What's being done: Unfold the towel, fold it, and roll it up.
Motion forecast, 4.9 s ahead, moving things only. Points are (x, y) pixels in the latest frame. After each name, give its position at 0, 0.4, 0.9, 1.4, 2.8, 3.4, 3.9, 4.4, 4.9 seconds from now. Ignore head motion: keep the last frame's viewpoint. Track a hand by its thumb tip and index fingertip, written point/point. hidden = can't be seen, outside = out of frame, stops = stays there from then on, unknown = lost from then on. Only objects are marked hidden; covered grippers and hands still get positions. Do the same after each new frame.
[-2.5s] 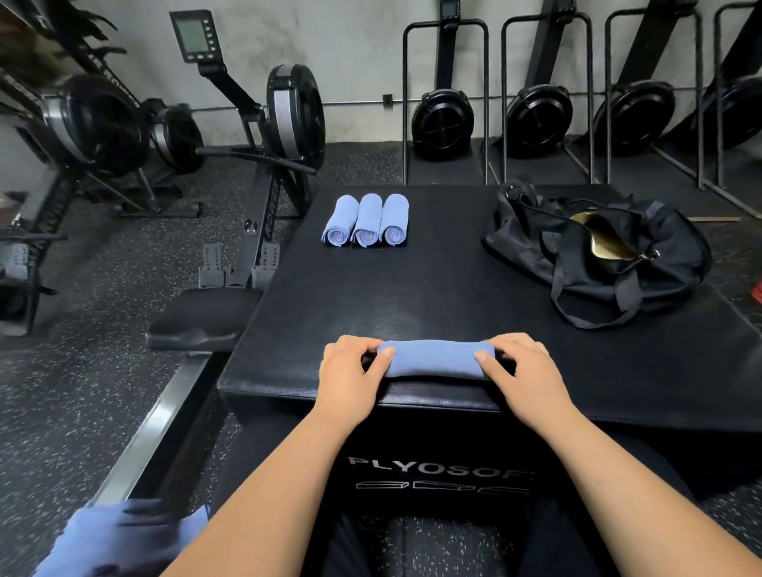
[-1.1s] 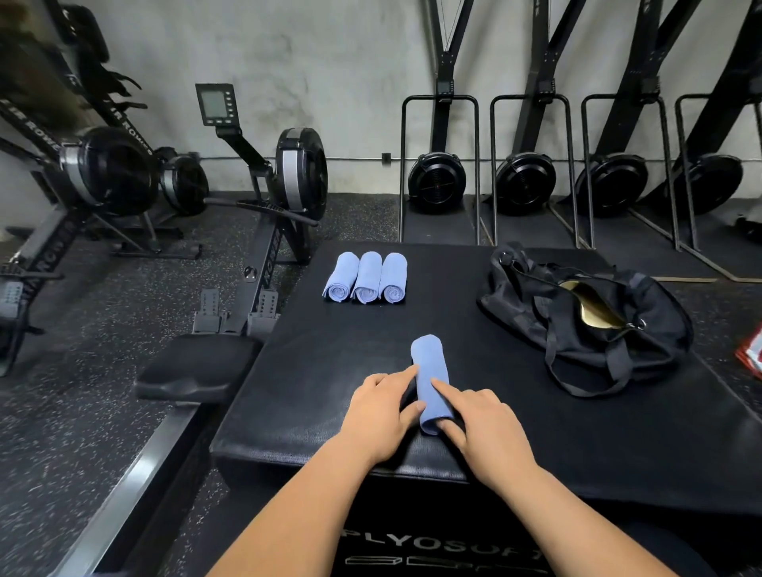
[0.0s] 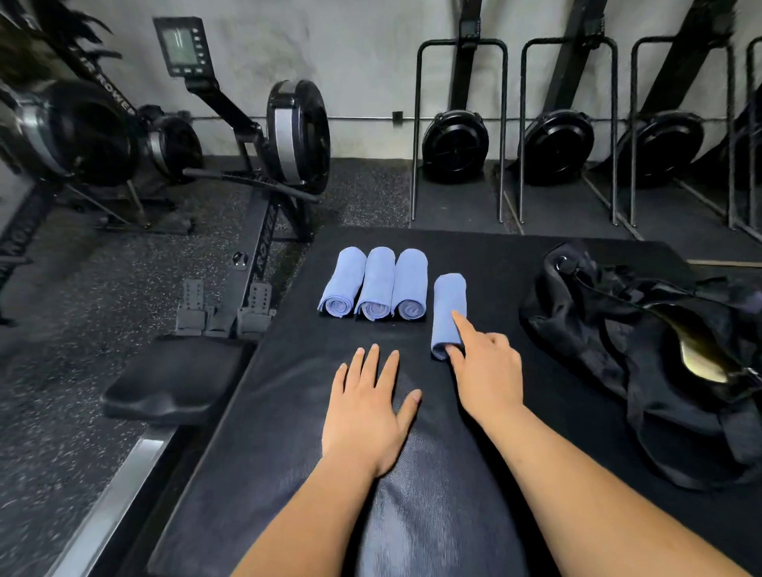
rolled blue towel: (449, 312) (444, 289) stops
left hand: (415, 390)/(393, 347) (416, 388)/(395, 347) (416, 387)/(395, 348) (414, 389)/(391, 347) outside outside outside outside outside
right hand: (454, 344)/(460, 312) (452, 315)/(458, 286) (449, 315)/(451, 281) (442, 330)/(449, 293) outside/(37, 564) outside outside outside outside

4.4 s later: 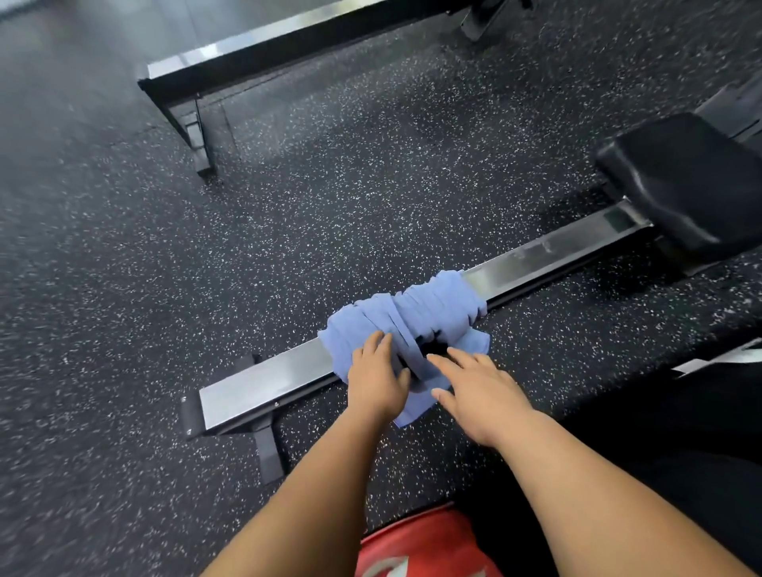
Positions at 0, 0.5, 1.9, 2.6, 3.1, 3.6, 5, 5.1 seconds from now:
loose blue towel: (374, 339) (385, 347) outside hidden outside outside outside outside
left hand: (403, 372)/(387, 335) (377, 352)/(388, 334) unknown
right hand: (435, 385)/(431, 350) (432, 376)/(430, 330) unknown

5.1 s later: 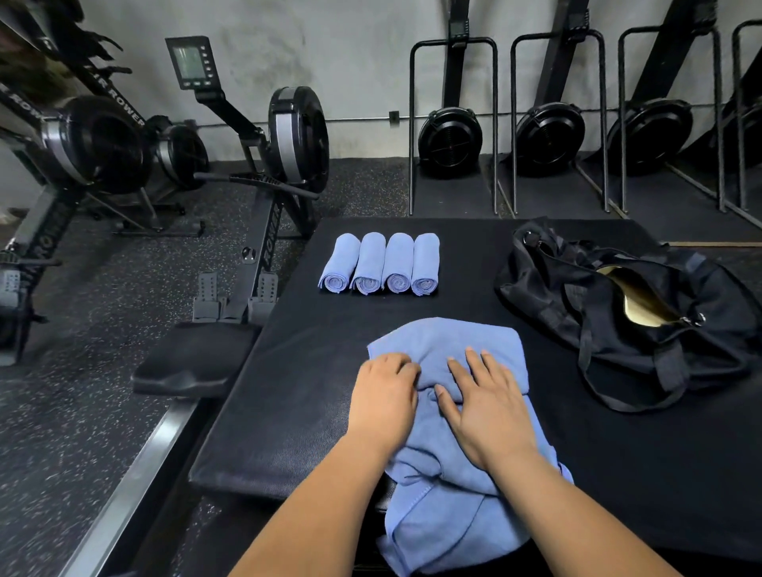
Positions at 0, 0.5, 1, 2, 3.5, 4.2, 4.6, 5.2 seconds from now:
loose blue towel: (452, 434) (453, 437) (455, 430) (450, 409) (439, 432) (441, 452) (437, 425) (437, 423)
left hand: (409, 383)/(413, 379) (389, 348)/(386, 326) (408, 364)/(410, 358) (419, 369)/(405, 344) (402, 468)/(402, 420) (392, 503)/(389, 515) (362, 442)/(374, 428) (403, 487)/(387, 477)
right hand: (441, 386)/(453, 355) (447, 383)/(464, 371) (447, 380)/(463, 362) (446, 381)/(462, 351) (478, 486)/(488, 429) (502, 516)/(511, 504) (519, 443)/(509, 430) (501, 434)/(509, 439)

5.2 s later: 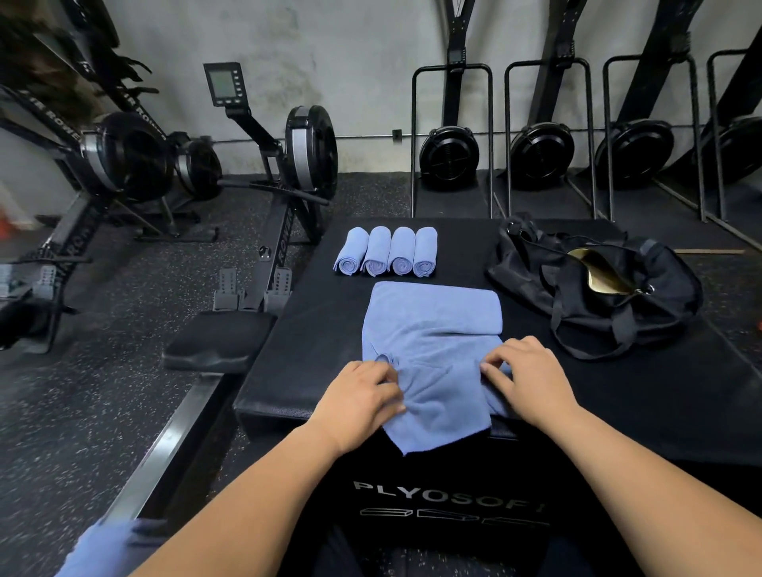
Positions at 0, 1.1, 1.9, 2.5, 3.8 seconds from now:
left hand: (406, 404)/(394, 400) (372, 354)/(375, 352) (382, 350)/(377, 343) (392, 380)/(386, 356) (358, 309)/(356, 308)
right hand: (484, 368)/(490, 372) (514, 364)/(514, 363) (474, 354)/(482, 339) (480, 387)/(493, 389) (491, 303)/(488, 314)

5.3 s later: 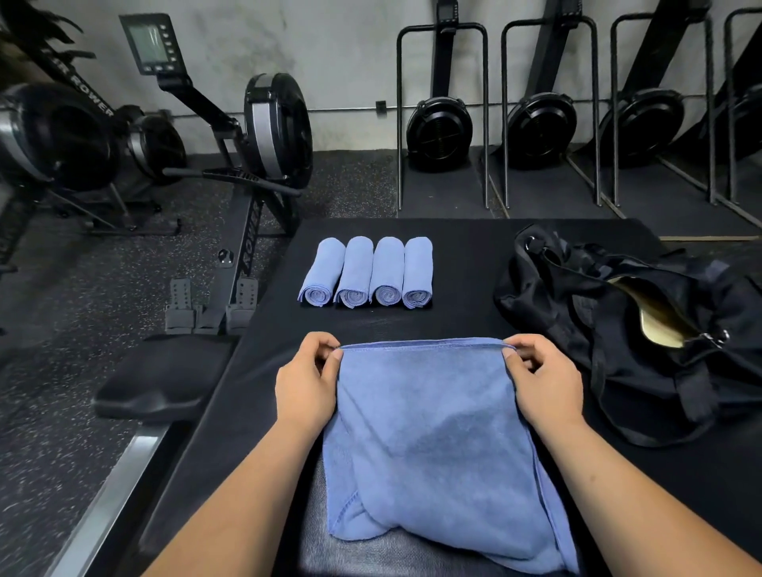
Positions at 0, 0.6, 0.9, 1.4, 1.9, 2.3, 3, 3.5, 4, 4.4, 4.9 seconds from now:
loose blue towel: (435, 446) (434, 439) (438, 432) (471, 327) (496, 413) (461, 424) (467, 419) (487, 543) (446, 529) (438, 490) (433, 471)
left hand: (338, 353)/(336, 352) (330, 359)/(325, 358) (304, 320)/(298, 323) (266, 230)/(262, 236) (244, 238)/(228, 241) (228, 208)/(217, 213) (221, 251)/(198, 260) (34, 254)/(39, 258) (304, 396)/(296, 405) (309, 364)/(324, 359) (405, 416)/(376, 372)
right hand: (508, 350)/(508, 347) (525, 349)/(526, 325) (559, 313)/(566, 311) (697, 208)/(699, 207) (755, 177)/outside (697, 239)/(716, 238) (737, 223)/(760, 230) outside (587, 396)/(595, 407) (550, 359)/(539, 357) (455, 412)/(478, 371)

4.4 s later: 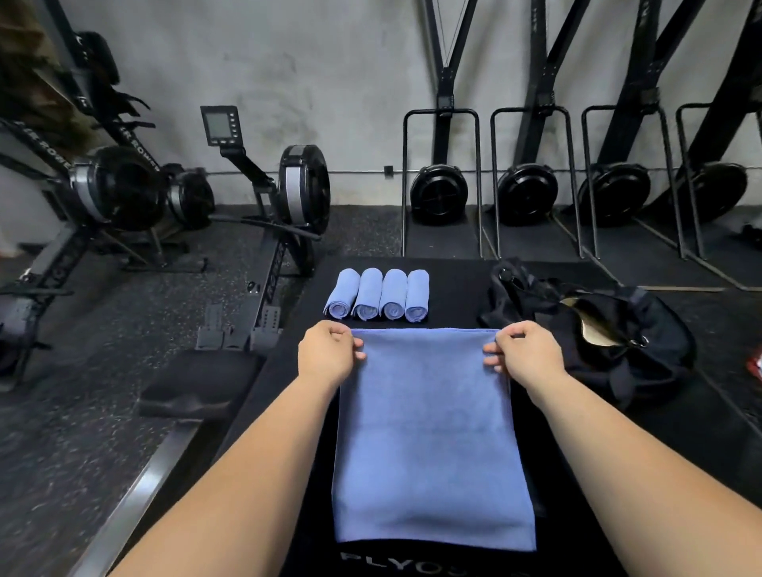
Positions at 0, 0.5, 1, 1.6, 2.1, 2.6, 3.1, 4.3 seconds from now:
loose blue towel: (429, 434) (426, 436) (425, 424) (426, 422) stops
left hand: (340, 342)/(351, 339) (406, 390)/(384, 362) (402, 379)/(385, 357) (409, 427)/(392, 389) (397, 484)/(391, 429) (358, 510)/(383, 470) (346, 482)/(345, 486) (345, 396)/(345, 409)
right hand: (506, 342)/(499, 341) (442, 389)/(461, 364) (441, 376)/(457, 356) (445, 421)/(458, 389) (459, 476)/(461, 427) (494, 527)/(491, 470) (524, 496)/(521, 481) (519, 406)/(516, 407)

